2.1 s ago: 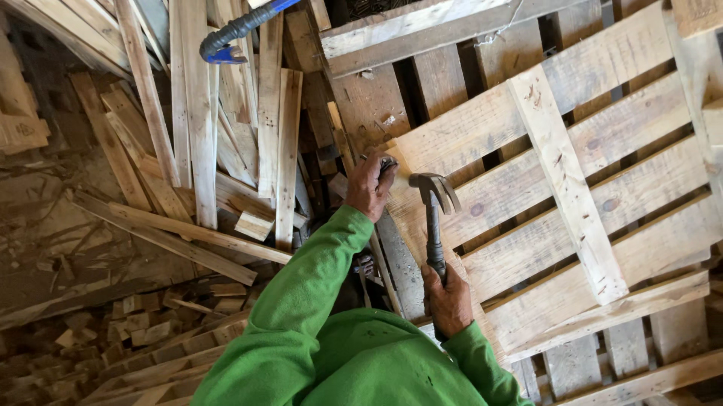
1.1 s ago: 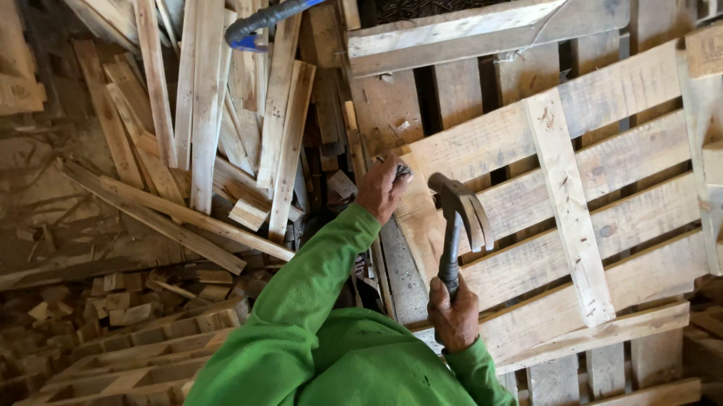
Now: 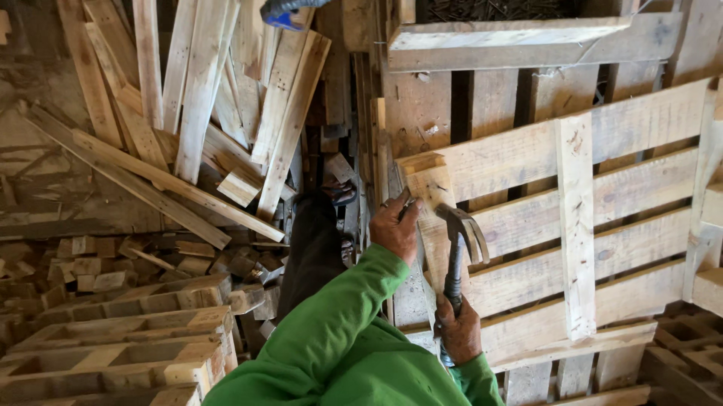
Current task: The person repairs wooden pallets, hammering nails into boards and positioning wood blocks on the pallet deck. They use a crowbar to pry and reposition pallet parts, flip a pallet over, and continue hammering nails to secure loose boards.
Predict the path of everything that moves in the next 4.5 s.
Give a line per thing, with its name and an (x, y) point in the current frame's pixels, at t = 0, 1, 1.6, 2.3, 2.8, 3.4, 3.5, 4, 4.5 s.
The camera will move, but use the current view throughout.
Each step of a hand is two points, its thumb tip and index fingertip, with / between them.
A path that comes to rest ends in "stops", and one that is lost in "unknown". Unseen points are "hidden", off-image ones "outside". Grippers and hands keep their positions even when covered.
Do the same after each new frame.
claw hammer with black grip: (455, 265) (450, 257) (450, 244) (517, 236) (714, 399) (476, 227) (476, 228) (480, 228) (445, 248)
left hand: (420, 204)/(409, 190) (416, 212)/(408, 185) (400, 163)/(405, 175) (394, 148)/(389, 153) (393, 150)/(385, 152) (396, 156)/(376, 152) (428, 196)/(424, 200) (496, 260)/(493, 252) (493, 256)/(492, 252)
right hand: (440, 296)/(438, 305) (443, 295)/(446, 303) (440, 278)/(442, 286) (485, 266)/(490, 260) (606, 370)/(580, 319) (471, 263)/(472, 267) (471, 264)/(473, 263) (495, 263)/(516, 256) (475, 269)/(492, 254)

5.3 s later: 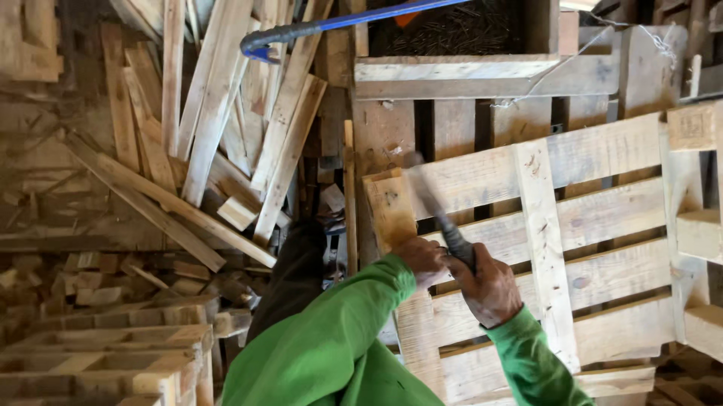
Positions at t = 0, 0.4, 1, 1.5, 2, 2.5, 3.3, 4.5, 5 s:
claw hammer with black grip: (446, 226) (641, 353) (672, 275) (478, 234) (471, 251) (470, 245) (457, 228) (455, 219) (473, 252)
left hand: (446, 263)/(447, 262) (456, 254)/(439, 255) (455, 256)/(448, 254) (455, 262)/(446, 259) (448, 268)/(446, 266) (450, 265)/(451, 261) (459, 270)/(456, 266) (446, 277)/(449, 272) (449, 268)/(445, 266)
right hand: (450, 262)/(467, 264) (610, 376)/(556, 320) (567, 280)/(539, 246) (489, 275)/(477, 283) (488, 259)/(480, 290) (469, 289)/(468, 292) (462, 276)/(483, 249) (465, 242)/(483, 251) (463, 297)/(456, 274)

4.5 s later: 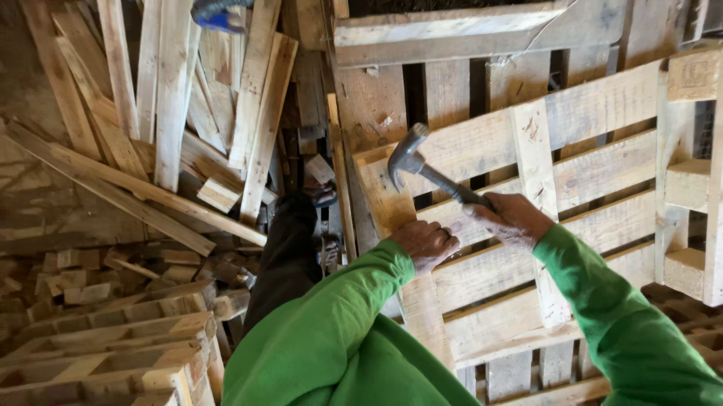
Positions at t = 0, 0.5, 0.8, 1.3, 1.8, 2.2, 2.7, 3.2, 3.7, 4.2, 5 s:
claw hammer with black grip: (452, 188) (475, 226) (541, 257) (558, 184) (498, 164) (517, 215) (661, 289) (451, 182) (470, 291) (473, 265) (438, 249)
left hand: (446, 248)/(448, 243) (448, 238)/(444, 236) (449, 229)/(446, 225) (449, 229)/(452, 222) (447, 229)/(446, 225) (448, 225)/(448, 220) (450, 225)/(445, 224) (451, 231)/(449, 224) (452, 197)/(459, 174) (365, 120)/(360, 118) (408, 132)/(397, 131)
right hand: (464, 212)/(481, 219) (468, 273)/(458, 247) (525, 315)/(483, 284) (527, 240)/(510, 232) (505, 212)/(489, 206) (495, 212)/(478, 214) (572, 248)/(538, 220) (461, 206)/(462, 203) (456, 324)/(428, 330) (465, 282)/(445, 289) (439, 262)/(422, 279)

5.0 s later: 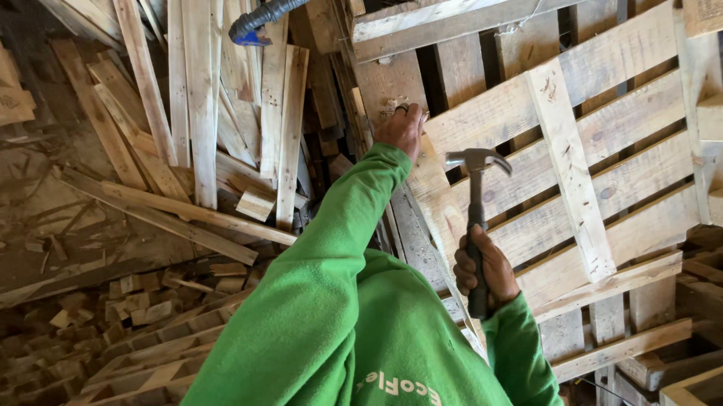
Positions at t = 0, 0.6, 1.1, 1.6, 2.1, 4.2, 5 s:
claw hammer with black grip: (476, 214) (495, 220) (453, 245) (434, 248) (452, 256) (672, 320) (587, 298)
small bunch of nails: hidden hidden (397, 155) (405, 163) (403, 173) hidden hidden
left hand: (432, 108)/(421, 109) (433, 95)/(425, 94) (421, 149)/(423, 141) (415, 162)/(417, 153) (406, 172)/(424, 164) (393, 98)/(391, 93) (387, 97)/(385, 96)
right hand: (479, 226)/(464, 245) (485, 240)/(470, 254) (438, 272)/(435, 281) (413, 277)/(416, 280) (436, 282)/(425, 282) (563, 293)/(557, 275) (513, 260)/(508, 257)

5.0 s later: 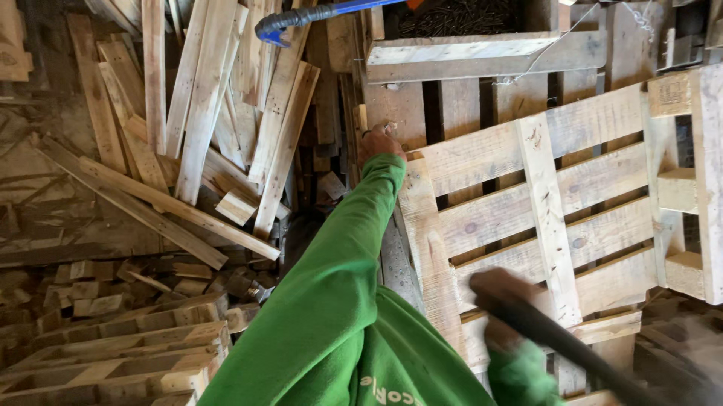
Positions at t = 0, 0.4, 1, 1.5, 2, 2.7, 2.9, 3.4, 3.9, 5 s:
claw hammer with black grip: (554, 336) (643, 347) (424, 247) (471, 318) (485, 337) (485, 337) (485, 337) (485, 337) (485, 337) (490, 325)
long orange-brown wooden board: (432, 266) (432, 266) (432, 266) (432, 266) (407, 308) (416, 303) (416, 305) (418, 303) (418, 303) (437, 315)
small bunch of nails: hidden hidden hidden hidden (396, 251) (391, 247) (393, 247) (397, 262) hidden (404, 304)
left hand: (389, 123)/(387, 122) (389, 126)/(385, 128) (384, 130)/(382, 134) (392, 124)/(396, 141) (406, 272)/(401, 256) (372, 266)/(411, 241) (372, 270)/(412, 245) (381, 277)/(424, 262) (379, 280)/(426, 264) (404, 304)/(405, 301)
right hand: (489, 289)/(484, 286) (567, 341)/(545, 313) (428, 282)/(433, 289) (461, 340)/(467, 354) outside outside/(438, 383) outside/(437, 382) (448, 399)/(433, 376) outside/(440, 382) (479, 343)/(498, 340)

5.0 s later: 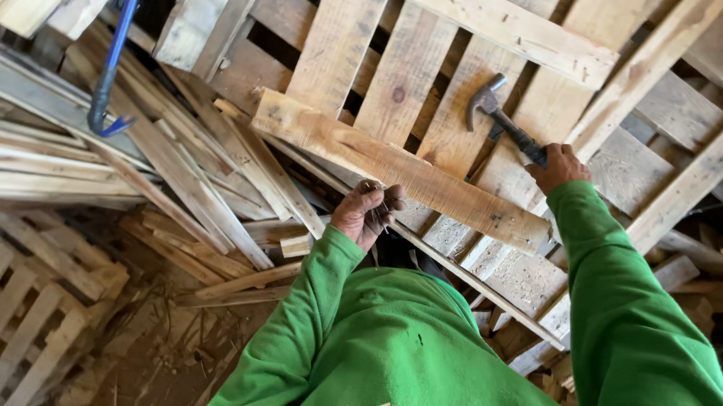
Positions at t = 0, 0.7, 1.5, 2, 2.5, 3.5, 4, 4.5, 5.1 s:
claw hammer with black grip: (516, 134) (490, 242) (454, 287) outside (610, 314) (456, 232) (674, 328) (685, 374) (446, 222)
small bunch of nails: (376, 194) (400, 164) (410, 182) (401, 165) (392, 133) (394, 123) (396, 129) (388, 126) hidden
left hand: (376, 194)/(377, 191) (417, 167)/(418, 161) (418, 191)/(421, 183) (409, 162)/(425, 151) (399, 134)/(399, 130) (399, 118)/(402, 111) (398, 116)/(400, 111) (393, 110)/(397, 106) (357, 108)/(366, 119)
right hand: (518, 162)/(542, 140) (468, 273)/(469, 272) (423, 302)/(411, 301) (534, 385)/(505, 355) (542, 313)/(513, 299) (465, 255)/(464, 258) (592, 332)/(579, 316) (616, 341)/(594, 313) (434, 250)/(438, 259)

